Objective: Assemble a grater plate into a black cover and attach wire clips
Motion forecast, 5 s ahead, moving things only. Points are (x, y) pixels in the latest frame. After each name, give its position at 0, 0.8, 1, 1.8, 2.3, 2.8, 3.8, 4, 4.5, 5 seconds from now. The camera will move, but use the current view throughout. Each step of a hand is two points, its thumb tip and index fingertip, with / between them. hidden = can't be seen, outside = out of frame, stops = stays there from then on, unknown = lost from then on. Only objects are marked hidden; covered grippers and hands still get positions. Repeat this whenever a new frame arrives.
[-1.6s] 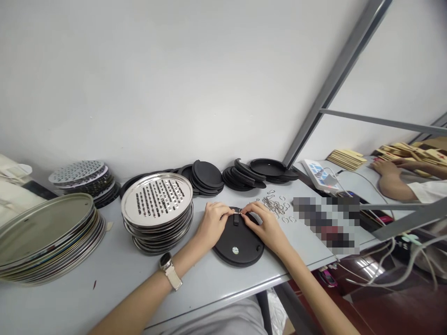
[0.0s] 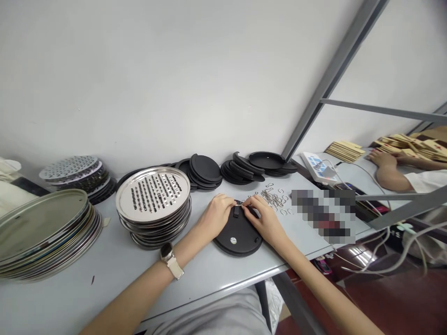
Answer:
left hand: (231, 204)/(238, 209) (236, 199)/(234, 202) (238, 199)/(235, 205) (239, 201)/(235, 206) (238, 202)/(234, 206) (239, 202)/(234, 203) (240, 203)/(234, 206) (240, 202)/(234, 206) (241, 201)/(234, 205) (242, 198)/(236, 201)

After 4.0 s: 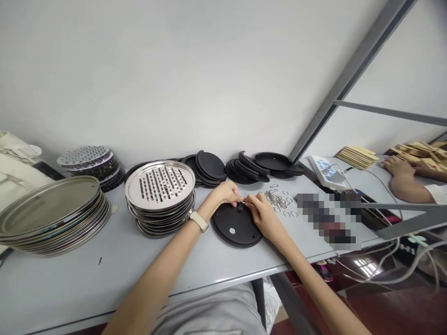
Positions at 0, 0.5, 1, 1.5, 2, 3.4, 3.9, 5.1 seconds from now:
small metal wire clip: (243, 200) (245, 200) (243, 200) (246, 199) (228, 197) stops
left hand: (244, 200)/(237, 203) (244, 199)/(237, 203) (245, 197)/(239, 199) (247, 198)/(240, 201) (229, 197)/(226, 200) (229, 197)/(227, 199) stops
right hand: (250, 203)/(247, 209) (248, 203)/(246, 206) (249, 202)/(248, 206) (249, 202)/(247, 202) (235, 197)/(234, 200) (235, 198)/(233, 202) (240, 198)/(233, 203) (238, 198)/(236, 205)

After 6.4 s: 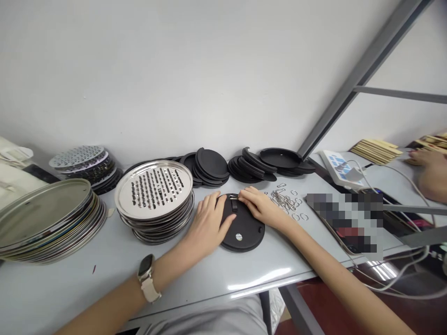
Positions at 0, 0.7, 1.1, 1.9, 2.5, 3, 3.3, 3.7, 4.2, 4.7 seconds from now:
small metal wire clip: (234, 196) (233, 194) (226, 202) (228, 203) (230, 200) (228, 199) (229, 201) (227, 199) (226, 197) (224, 196)
left hand: (232, 215)/(230, 200) (226, 221)/(227, 202) (221, 228)/(221, 211) (218, 231)/(224, 203) (219, 228)/(227, 202) (220, 231)/(226, 203) (220, 231)/(226, 203) (219, 232)/(226, 203) (219, 232)/(227, 203) (220, 230)/(222, 201)
right hand: (243, 198)/(243, 206) (240, 199)/(241, 204) (234, 205)/(232, 207) (235, 202)/(232, 205) (237, 201)/(232, 202) (235, 200)/(229, 203) (235, 201)/(233, 204) (228, 199)/(229, 197) (226, 202)/(227, 195) (228, 196)/(222, 199)

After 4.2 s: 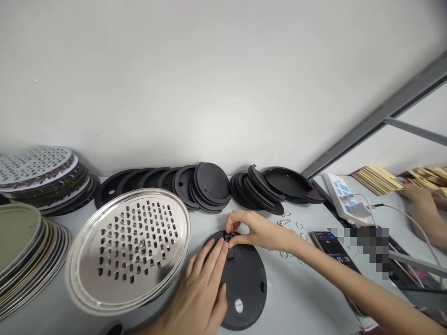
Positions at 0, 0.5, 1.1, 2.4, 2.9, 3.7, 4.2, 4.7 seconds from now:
round black cover with sticker: (233, 279) (232, 277) (232, 277) (236, 275) (236, 273) stops
left hand: (216, 283)/(229, 247) (218, 280)/(224, 243) (215, 276)/(226, 242) (217, 275)/(230, 242) (216, 274)/(230, 244) (218, 275)/(232, 245) (212, 275)/(233, 244) (219, 275)/(242, 255)
right hand: (229, 248)/(230, 235) (232, 241)/(223, 242) (238, 252)/(223, 240) (242, 248)/(228, 242) (243, 249)/(229, 245) (244, 246)/(229, 241) (242, 244)/(235, 244) (243, 248)/(232, 242)

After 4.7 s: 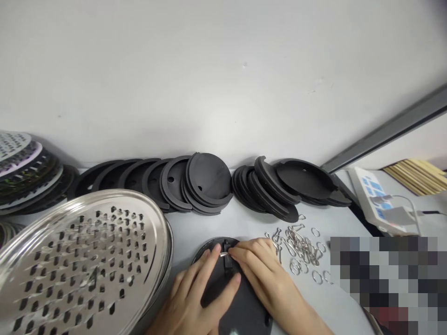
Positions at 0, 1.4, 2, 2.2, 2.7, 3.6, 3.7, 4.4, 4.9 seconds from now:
left hand: (209, 297)/(239, 276) (202, 298)/(224, 259) stops
right hand: (242, 266)/(229, 257) (242, 258)/(233, 258) (241, 254)/(237, 258) (238, 255)/(235, 256) (236, 251)/(237, 249) (229, 251)/(230, 249) (227, 251)/(232, 251) (232, 249)/(237, 252) (228, 258)/(237, 256)

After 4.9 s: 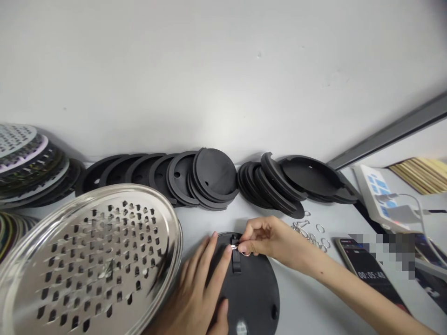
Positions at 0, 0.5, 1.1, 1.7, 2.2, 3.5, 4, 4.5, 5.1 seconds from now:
round black cover with sticker: (239, 292) (238, 292) (239, 295) (240, 296) (241, 306) (247, 316) (249, 316) (251, 317) (250, 312)
small metal wire clip: (236, 247) (235, 245) (237, 250) (236, 256) (237, 257) (243, 255) stops
left hand: (212, 291)/(231, 250) (210, 292)/(232, 250) (213, 291)/(232, 249) (227, 323)/(221, 247) outside/(227, 250) (224, 294)/(240, 257) (231, 263)/(242, 271) (232, 261)/(243, 258) (231, 259)/(242, 265)
right hand: (237, 252)/(246, 250) (236, 250)/(245, 246) (235, 252)/(247, 245) (241, 256)/(243, 256) (247, 260)/(244, 260) (250, 255)/(245, 258) (256, 263)/(245, 262) (263, 281)/(245, 262) (261, 277)/(243, 262)

